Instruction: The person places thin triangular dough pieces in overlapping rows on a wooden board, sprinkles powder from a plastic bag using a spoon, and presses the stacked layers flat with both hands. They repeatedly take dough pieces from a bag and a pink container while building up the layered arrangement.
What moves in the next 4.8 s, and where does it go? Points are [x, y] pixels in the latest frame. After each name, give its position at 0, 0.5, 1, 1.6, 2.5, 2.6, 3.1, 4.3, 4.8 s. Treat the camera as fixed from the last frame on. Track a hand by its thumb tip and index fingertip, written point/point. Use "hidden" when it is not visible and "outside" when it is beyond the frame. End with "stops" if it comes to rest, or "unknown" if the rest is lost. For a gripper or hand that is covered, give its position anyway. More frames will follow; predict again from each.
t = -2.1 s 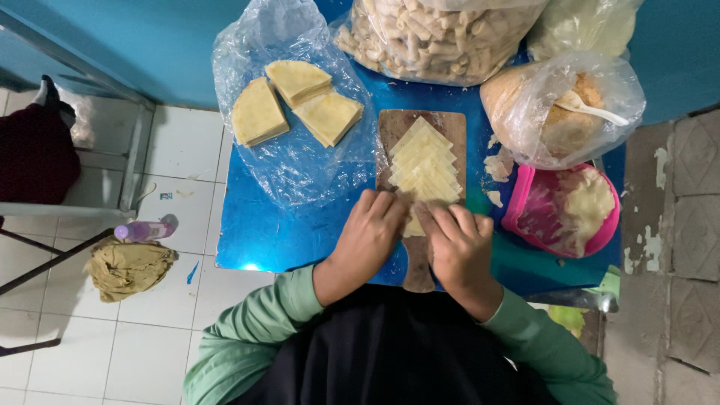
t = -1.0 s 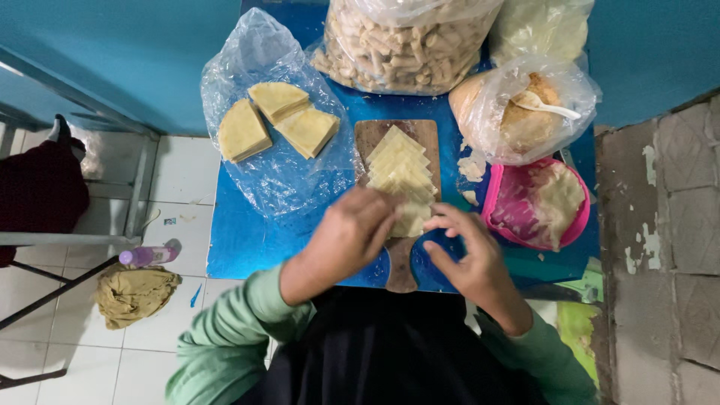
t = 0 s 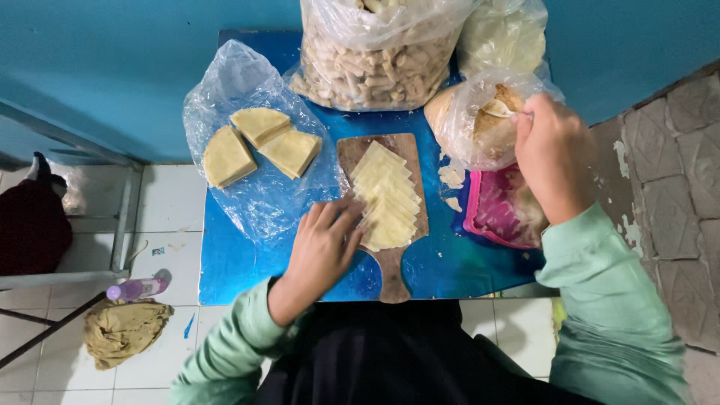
white plastic spoon: [510, 113] [517, 111] [525, 174] [416, 228] [417, 230] [419, 229] [460, 208] [484, 130] [484, 130]
left hand: [362, 229]/[362, 204] [356, 242]/[351, 221] [367, 242]/[357, 235] [372, 240]/[364, 240] [375, 242]/[371, 229] [376, 241]/[371, 227] [375, 242]/[369, 224] [383, 242]/[387, 219] [387, 245]/[383, 240]
right hand: [513, 115]/[528, 115] [528, 111]/[536, 117] [555, 190]/[558, 185] [443, 239]/[446, 231] [445, 240]/[448, 232] [446, 239]/[448, 232] [493, 219]/[495, 213] [408, 242]/[410, 236] [405, 240]/[412, 227]

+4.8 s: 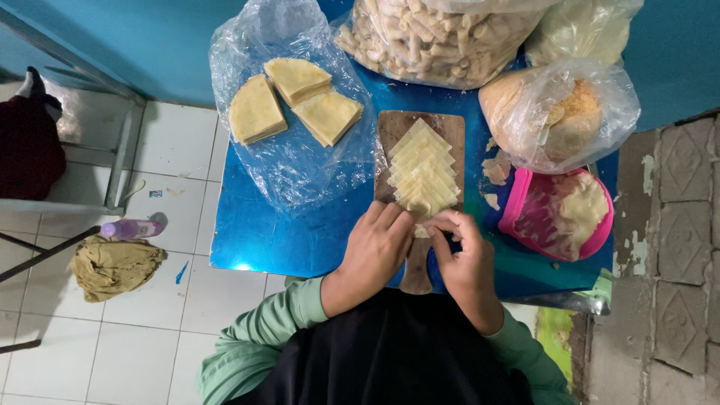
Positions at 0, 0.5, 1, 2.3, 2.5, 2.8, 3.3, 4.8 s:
thin triangular dough wrapper: [421, 224] [421, 225] [420, 226] [416, 218] [416, 216] [416, 215] [419, 207] [415, 187]
left hand: [412, 230]/[411, 224] [408, 234]/[412, 225] [414, 239]/[410, 225] [406, 230]/[407, 216] [408, 226]/[407, 215] [405, 224]/[405, 217] [402, 224]/[411, 211] [399, 216]/[412, 180]
right hand: [431, 228]/[441, 215] [433, 235]/[433, 221] [431, 234]/[427, 221] [423, 229]/[419, 217] [426, 221]/[420, 214] [425, 221]/[421, 215] [431, 215]/[424, 209] [426, 215]/[420, 186]

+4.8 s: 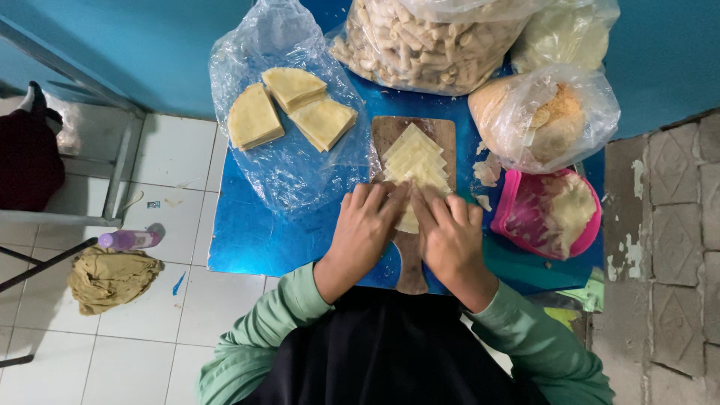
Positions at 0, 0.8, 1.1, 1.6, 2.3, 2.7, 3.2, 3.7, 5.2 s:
white plastic spoon: [536, 126] [536, 126] [536, 126] [536, 126] [536, 126] [544, 121] [567, 108] [583, 120] [563, 115]
thin triangular dough wrapper: [409, 191] [416, 224] [415, 193] hidden hidden hidden hidden hidden hidden
left hand: [394, 219]/[406, 184] [411, 229]/[423, 213] [411, 200]/[412, 187] unknown
right hand: [421, 218]/[414, 190] [422, 233]/[422, 214] [426, 235]/[434, 204] [431, 232]/[434, 210] [584, 133]/[586, 133] [545, 130]/[541, 121] [579, 104]/[576, 99] [613, 134]/[610, 125] [585, 160]/[597, 132]

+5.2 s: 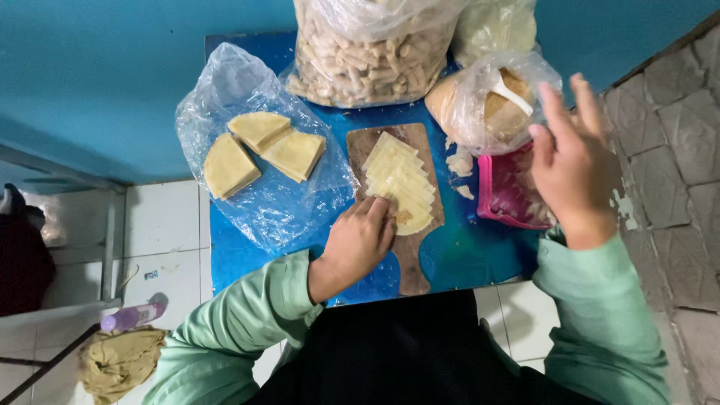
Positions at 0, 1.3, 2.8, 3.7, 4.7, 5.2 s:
right hand: [541, 132]/[544, 105] [479, 232]/[470, 214] [439, 213]/[415, 200] [452, 226]/[412, 206] [422, 225]/[426, 217] [418, 227]/[427, 213]

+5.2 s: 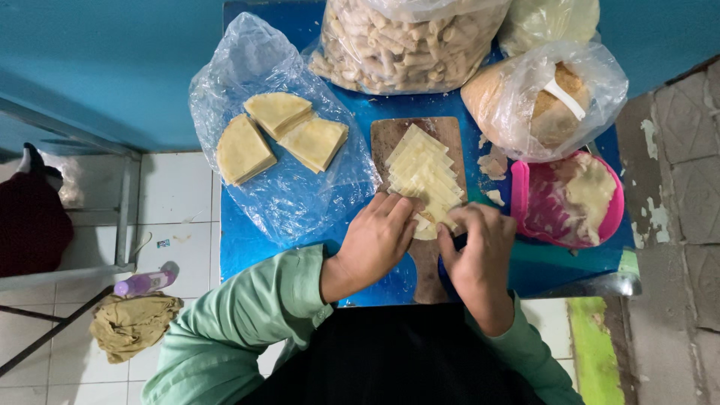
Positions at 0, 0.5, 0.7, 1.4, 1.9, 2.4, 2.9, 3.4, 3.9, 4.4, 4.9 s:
thin triangular dough wrapper: [428, 220] [426, 221] [427, 223] [430, 220] [425, 218] [427, 220] [422, 217] [421, 216] [418, 211] stops
right hand: [440, 227]/[452, 213] [437, 229]/[446, 214] [441, 230]/[443, 210] [438, 225]/[435, 216] [427, 224]/[436, 216] [418, 229]/[436, 213] [428, 217]/[435, 214] [430, 213]/[435, 210] [430, 213]/[431, 211] [427, 213]/[434, 206] [426, 208]/[428, 204]

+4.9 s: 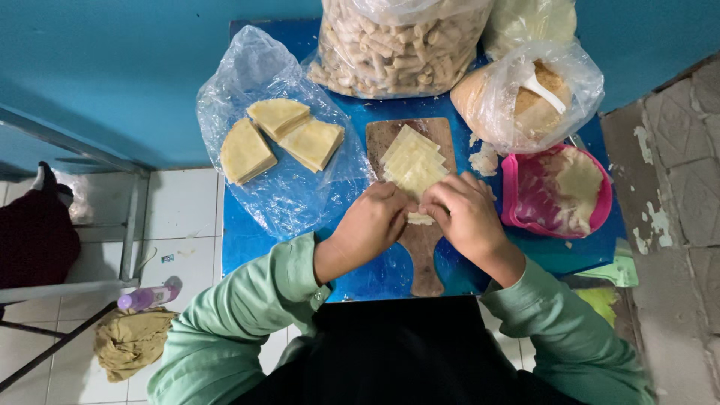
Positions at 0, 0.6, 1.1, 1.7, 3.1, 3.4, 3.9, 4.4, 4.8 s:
thin triangular dough wrapper: [414, 206] [419, 206] [417, 206] [412, 197] [412, 177] [414, 173] [420, 182] hidden hidden
left hand: [404, 215]/[411, 207] [412, 210]/[409, 207] [409, 210]/[411, 202] [406, 205]/[404, 198] [406, 197]/[404, 174] [407, 198]/[401, 175] [422, 189]/[424, 170] unknown
right hand: [422, 208]/[424, 204] [429, 207]/[428, 203] [425, 212]/[424, 207] [424, 202]/[422, 197] [427, 190]/[416, 179] [432, 177]/[423, 155] [473, 224]/[478, 194] [537, 240]/[555, 216] [552, 242]/[553, 228]

